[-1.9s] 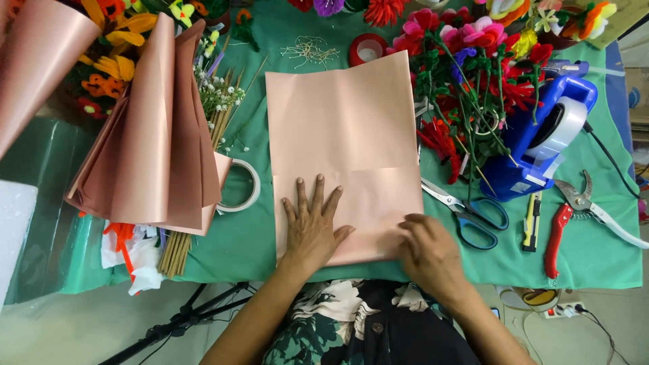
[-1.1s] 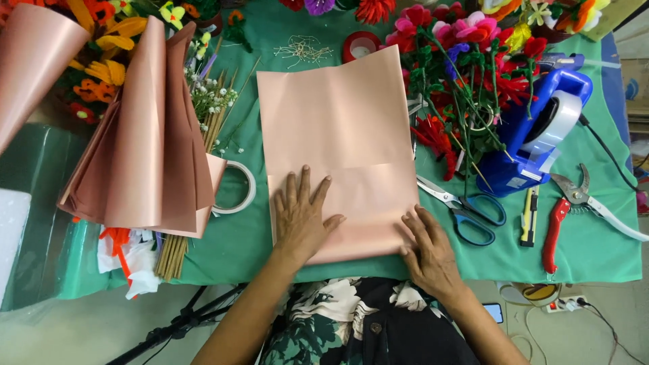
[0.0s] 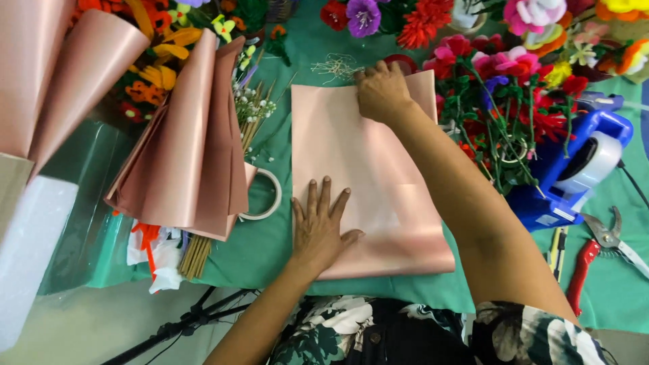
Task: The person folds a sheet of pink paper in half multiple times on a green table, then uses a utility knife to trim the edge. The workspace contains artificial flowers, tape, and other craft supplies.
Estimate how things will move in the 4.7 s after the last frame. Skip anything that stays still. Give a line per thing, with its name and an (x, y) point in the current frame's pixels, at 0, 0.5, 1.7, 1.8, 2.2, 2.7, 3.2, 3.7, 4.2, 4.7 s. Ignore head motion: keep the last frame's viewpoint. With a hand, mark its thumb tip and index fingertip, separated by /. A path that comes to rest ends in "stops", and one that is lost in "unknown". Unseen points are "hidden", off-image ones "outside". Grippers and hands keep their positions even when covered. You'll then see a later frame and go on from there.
pink paper sheet: (367, 176) (366, 177) (371, 221) (370, 221) (369, 221) (369, 223) (367, 225) (403, 233) (408, 245) (429, 246)
left hand: (360, 232)/(347, 190) (360, 232)/(346, 188) (300, 224)/(308, 202) (287, 235)/(292, 216) (356, 275)/(363, 244) (351, 273)/(361, 248) (341, 266)/(361, 253) (349, 266)/(362, 256) (375, 254)/(374, 230) (366, 252)/(367, 237)
right hand: (364, 93)/(362, 81) (373, 91)/(373, 89) (379, 252)/(385, 252) (380, 253)/(386, 253) (377, 258)/(383, 257) (421, 262)/(427, 240) (445, 260)/(446, 265) (461, 246)/(471, 207) (475, 240)/(491, 244) (575, 290)/(573, 198)

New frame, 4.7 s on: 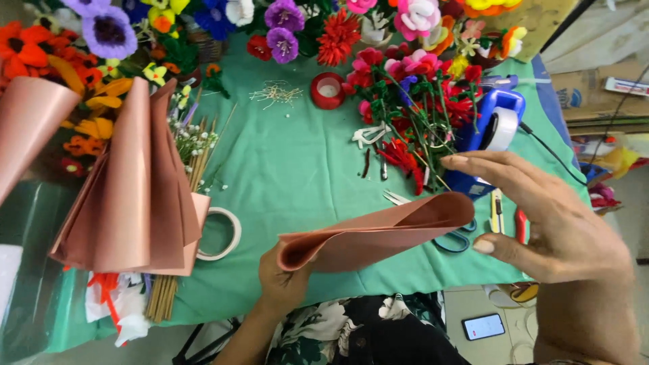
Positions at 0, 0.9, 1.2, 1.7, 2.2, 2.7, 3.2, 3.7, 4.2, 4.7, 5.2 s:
pink paper sheet: (370, 236) (371, 250) (368, 254) (383, 257) (376, 239) (379, 234) (374, 240) (360, 248) (365, 246) (365, 238) (349, 256)
left hand: (315, 254)/(314, 240) (309, 267)/(314, 259) (321, 272)/(316, 257) (310, 265)/(309, 256) (319, 266)/(304, 239) (313, 259)/(320, 238) (296, 252)/(304, 245) (286, 254)/(296, 245) (305, 256)/(283, 240) (305, 239)/(302, 230) (327, 231)/(327, 224)
right hand: (469, 240)/(449, 165) (450, 253)/(431, 231) (439, 238)/(445, 235) (459, 233)/(466, 228) (447, 219)/(461, 221) (458, 206)/(468, 216) (454, 201)/(475, 216) (437, 235)/(433, 213) (442, 207)/(444, 213) (408, 221)/(414, 152) (346, 222)/(330, 165)

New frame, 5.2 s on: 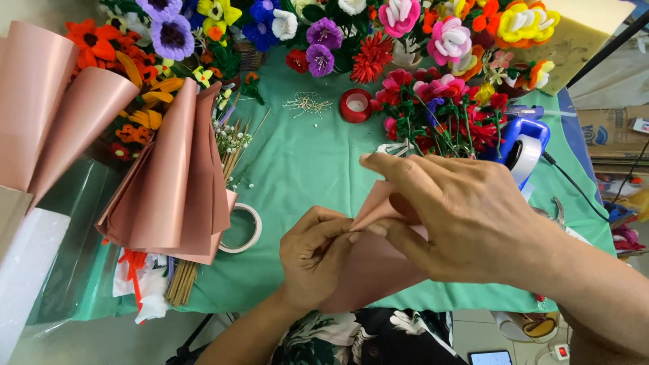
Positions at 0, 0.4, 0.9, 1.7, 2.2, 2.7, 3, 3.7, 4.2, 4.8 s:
pink paper sheet: (377, 255) (370, 264) (391, 235) (411, 232) (309, 219) (312, 217) stops
left hand: (356, 231)/(357, 224) (356, 229)/(370, 220) (354, 232)/(360, 214) (323, 233)/(322, 228) (295, 270)/(290, 272) (356, 262)/(349, 274) (361, 260)/(357, 268) (355, 207)/(350, 193) (350, 216)/(342, 187) (351, 216)/(341, 187)
right hand: (380, 221)/(370, 166) (391, 214)/(389, 213) (430, 208)/(442, 213) (479, 197)/(486, 201) (384, 144)/(380, 135) (348, 157)/(339, 150) (351, 156)/(341, 153) (348, 163)/(338, 153) (347, 165)/(336, 155) (355, 218)/(348, 200)

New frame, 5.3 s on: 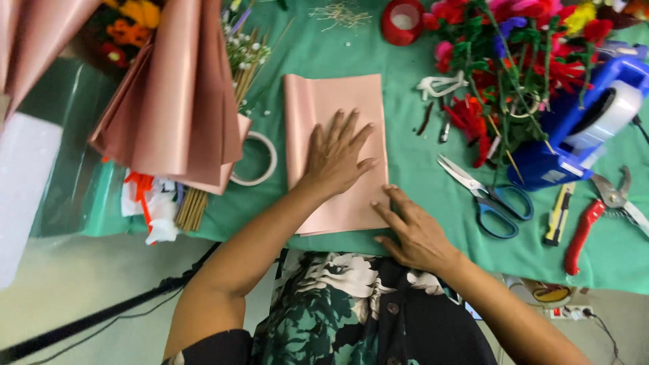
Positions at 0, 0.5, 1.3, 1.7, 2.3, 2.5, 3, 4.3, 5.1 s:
left hand: (375, 159)/(371, 126) (361, 158)/(362, 128) (361, 159)/(360, 126) (363, 163)/(365, 132) (358, 162)/(362, 133) (358, 163)/(369, 136) (366, 179)/(378, 138) (364, 183)/(375, 141) (384, 145)/(372, 109)
right hand: (376, 234)/(374, 202) (384, 229)/(388, 200) (383, 229)/(385, 206) (387, 229)/(386, 203) (386, 229)/(386, 205) (385, 228)/(386, 205) (386, 229)/(387, 201) (375, 236)/(370, 215) (376, 239)/(370, 214)

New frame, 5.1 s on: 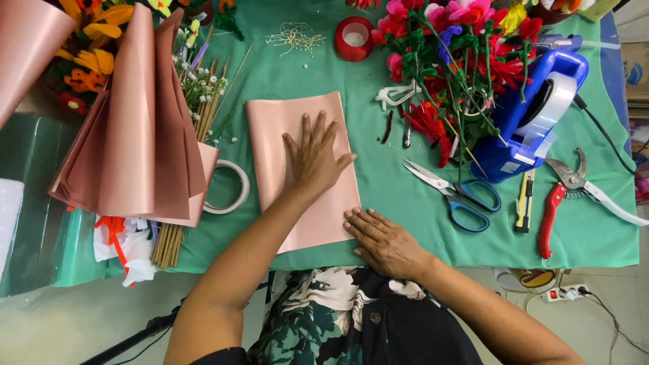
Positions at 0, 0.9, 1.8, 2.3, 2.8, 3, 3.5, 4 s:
yellow utility knife: (524, 201) (524, 201) (524, 201) (524, 201) (526, 192) (526, 191) (533, 207) (474, 272)
left hand: (350, 156)/(334, 123) (337, 93)/(313, 69) (354, 169)/(345, 140) (356, 168)/(345, 141) (356, 171)/(345, 141) (356, 171)/(346, 140) (355, 162)/(343, 132) (354, 161)/(342, 131)
right hand: (353, 249)/(343, 225) (354, 250)/(344, 225) (353, 210)/(353, 189) (366, 247)/(366, 233) (524, 203)/(552, 181) (517, 203)/(539, 179) (531, 228)/(551, 194) (482, 294)/(469, 265)

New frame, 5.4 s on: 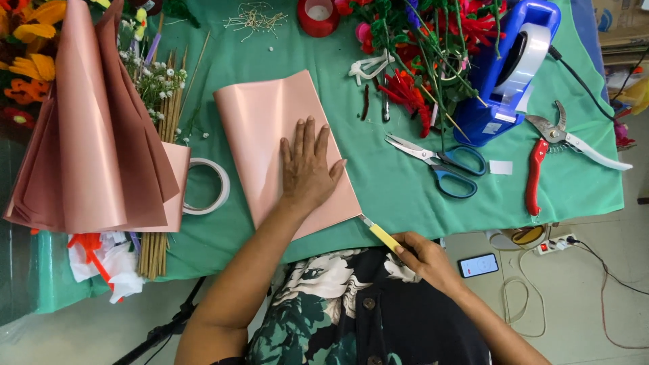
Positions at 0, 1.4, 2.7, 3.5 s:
yellow utility knife: (386, 239) (388, 237) (387, 226) (385, 223)
right hand: (395, 247)/(392, 243) (398, 249)/(389, 234) (397, 239)/(389, 225) (395, 234)/(388, 221)

